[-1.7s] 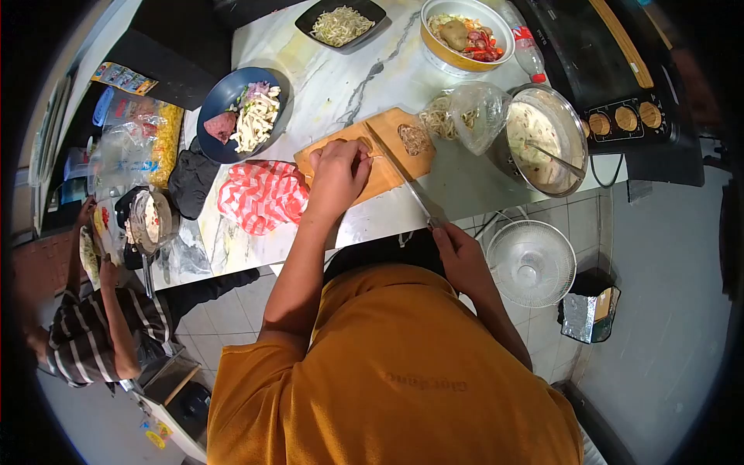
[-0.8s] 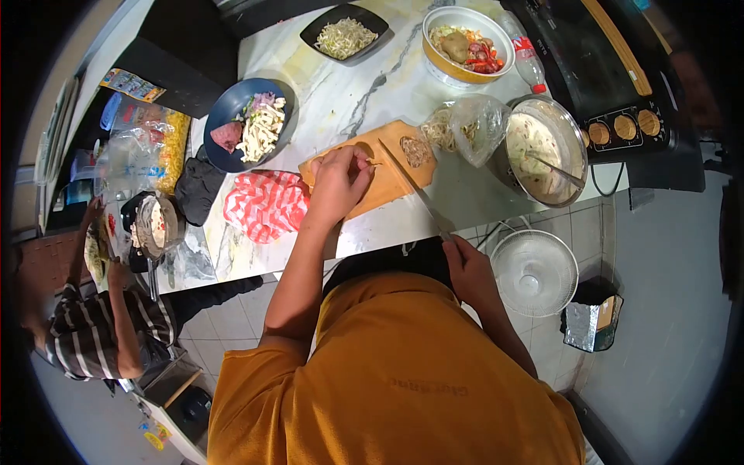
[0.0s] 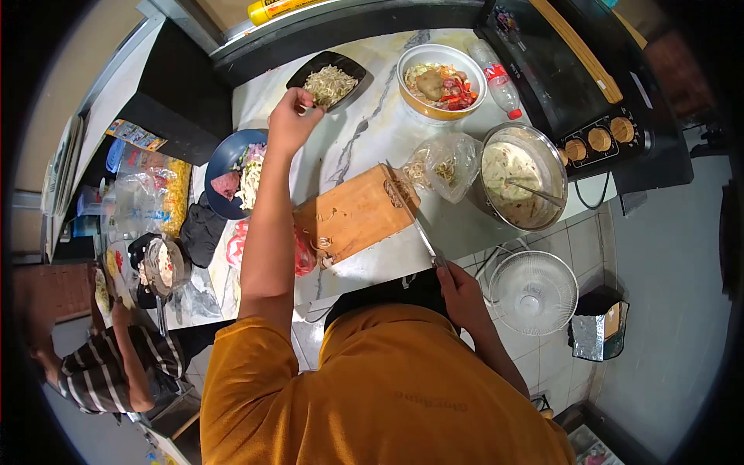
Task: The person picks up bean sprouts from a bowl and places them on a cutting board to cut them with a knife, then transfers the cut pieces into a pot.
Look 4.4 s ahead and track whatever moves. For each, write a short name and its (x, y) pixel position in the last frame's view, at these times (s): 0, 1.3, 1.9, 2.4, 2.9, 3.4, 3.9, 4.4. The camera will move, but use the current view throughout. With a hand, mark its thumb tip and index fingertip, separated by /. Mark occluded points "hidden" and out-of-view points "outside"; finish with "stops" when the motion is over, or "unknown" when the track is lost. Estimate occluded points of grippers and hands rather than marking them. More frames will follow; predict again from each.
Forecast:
kitchen knife: (416, 223) hidden (379, 230) (384, 229) (392, 227) (388, 234) (391, 236) (412, 225)
bean sprout: hidden hidden hidden (318, 244) (359, 214) (358, 214) (358, 214) (336, 135)
left hand: (321, 107)/(310, 103) (312, 243)/(308, 237) (310, 256)/(306, 240) (311, 251)/(302, 246) (360, 217)/(350, 212) (362, 218)/(349, 214) (361, 218)/(348, 213) (337, 139)/(329, 135)

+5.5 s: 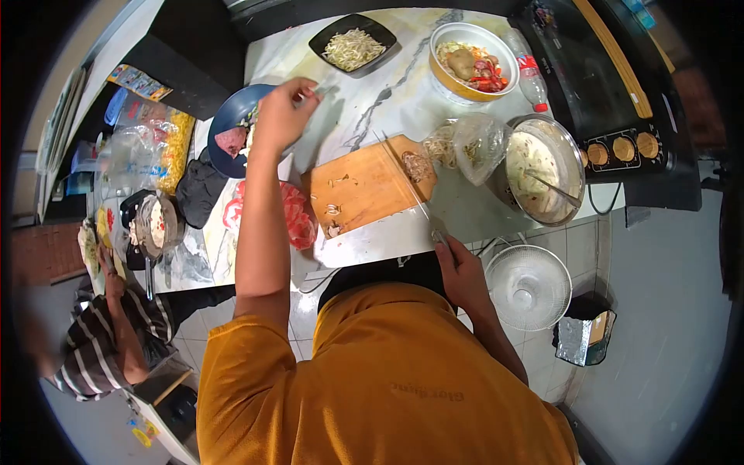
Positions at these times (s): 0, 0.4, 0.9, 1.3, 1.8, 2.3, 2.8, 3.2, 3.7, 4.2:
kitchen knife: (417, 200) (410, 193) (405, 195) (404, 198) (402, 200) (401, 204) (402, 204) (403, 202) (411, 201) (418, 201)
bean sprout: hidden hidden hidden hidden hidden hidden (337, 217) (333, 213) (358, 186) (380, 178)
left hand: (318, 98)/(312, 87) (325, 176)/(320, 173) (326, 219)/(324, 211) (323, 215)/(320, 212) (325, 217)/(320, 208) (320, 210)/(319, 207) (336, 222)/(330, 212) (331, 215)/(328, 209) (351, 184)/(350, 182) (375, 180)/(377, 177)
right hand: (439, 245)/(439, 237) (430, 238)/(430, 233) (425, 239)/(422, 236) (424, 238)/(423, 235) (423, 241)/(423, 239) (420, 244)/(420, 240) (422, 243)/(424, 239) (423, 243)/(423, 236) (431, 243)/(430, 239) (435, 243)/(435, 239)

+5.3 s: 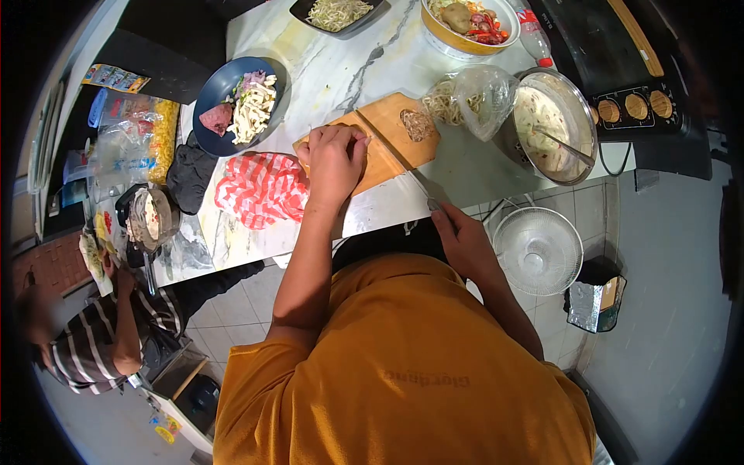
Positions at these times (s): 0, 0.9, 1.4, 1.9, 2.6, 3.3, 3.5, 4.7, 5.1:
kitchen knife: (408, 170) (426, 170) (431, 164) (433, 161) (428, 149) (420, 155) (417, 156) (428, 170) (430, 161)
bean sprout: (367, 139) (368, 136) (368, 138) (366, 119) (323, 80) hidden hidden hidden hidden
bean sprout: hidden hidden hidden hidden hidden (339, 140) (368, 133) (349, 90) (330, 1)
left hand: (364, 141)/(359, 140) (360, 142)/(355, 140) (360, 146)/(354, 144) (361, 123)/(355, 123) (321, 84)/(318, 77) (334, 146)/(330, 141) (363, 139)/(358, 133) (345, 91)/(343, 89) (327, 2)/(324, 1)
right hand: (436, 213)/(436, 208) (448, 223)/(449, 216) (455, 215)/(451, 210) (455, 215)/(447, 216) (452, 207)/(443, 206) unknown

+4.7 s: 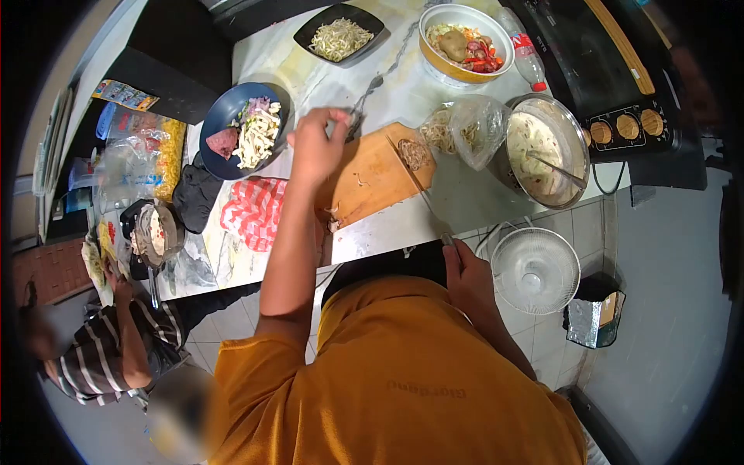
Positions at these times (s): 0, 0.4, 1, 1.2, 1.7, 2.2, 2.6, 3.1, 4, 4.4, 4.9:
bean sprout: (350, 120) (332, 28) hidden hidden hidden hidden hidden hidden hidden hidden hidden
bean sprout: hidden hidden hidden hidden hidden (329, 209) (356, 184) (381, 171) (373, 155) (331, 31) hidden
left hand: (346, 121)/(344, 119) (329, 29)/(327, 28) (327, 46)/(322, 47) (316, 68)/(311, 76) (326, 213)/(320, 207) (321, 211)/(317, 205) (345, 189)/(343, 188) (378, 174)/(376, 170) (369, 161)/(368, 158) (336, 34)/(328, 26) (347, 168)/(353, 161)
right hand: (446, 249)/(447, 249) (448, 242)/(450, 237) (455, 254)/(447, 256) (452, 249)/(444, 252) (443, 233)/(439, 236) (441, 238)/(437, 238) (446, 239)/(440, 240) (445, 250)/(444, 248) (458, 255)/(457, 251) (456, 253)/(456, 249) (445, 248)/(446, 243)

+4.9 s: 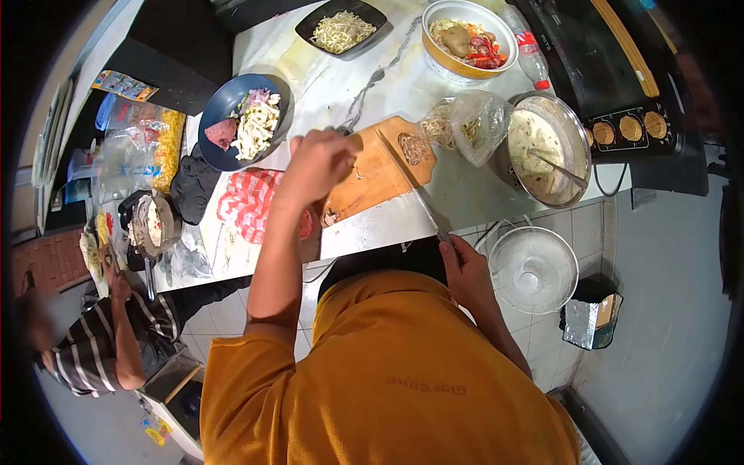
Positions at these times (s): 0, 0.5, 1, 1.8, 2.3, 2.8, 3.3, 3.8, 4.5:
kitchen knife: (417, 192) (402, 201) (396, 208) (433, 195) (440, 194) (420, 194) (413, 197) (393, 187) (387, 168)
bean sprout: (359, 174) (360, 174) (359, 171) (338, 70) (324, 34) hidden hidden hidden hidden
left hand: (346, 161)/(352, 154) (359, 174)/(356, 168) (357, 174)/(355, 169) (335, 77)/(335, 74) (320, 33)/(322, 32) (242, 124)/(242, 127) (256, 233)/(256, 237) (284, 235)/(276, 232) (330, 211)/(302, 186)
right hand: (443, 244)/(444, 239) (437, 246)/(435, 240) (434, 249)/(433, 246) (457, 249)/(455, 248) (458, 252)/(456, 247) (451, 241)/(443, 244) (445, 230)/(440, 234) (417, 222)/(426, 210) (407, 199)/(418, 187)

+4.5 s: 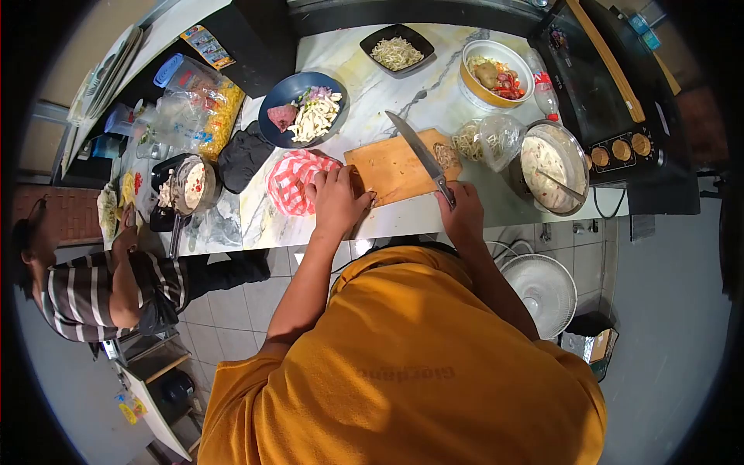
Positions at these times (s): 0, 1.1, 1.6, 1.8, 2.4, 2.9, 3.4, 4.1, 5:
kitchen knife: (428, 162) (416, 148) stops
red and white striped plastic bag: (302, 181) (302, 181) (302, 181) (302, 181) (308, 181) (305, 181) (309, 173) (314, 172) (307, 178)
left hand: (370, 196)/(350, 171) (368, 176)/(362, 176) (372, 165)/(364, 163) (372, 164)/(367, 162) (317, 188)/(314, 186) (285, 199)/(282, 202) (305, 182)/(300, 182) (323, 176)/(317, 177) (383, 162)/(377, 160)
right hand: (436, 195)/(447, 187) (399, 165)/(401, 164) (388, 165)/(393, 162) (388, 164)/(390, 162) (352, 180)/(354, 175) (297, 196)/(304, 193) (315, 173)/(318, 171) (403, 161)/(402, 155) (406, 171)/(409, 168)

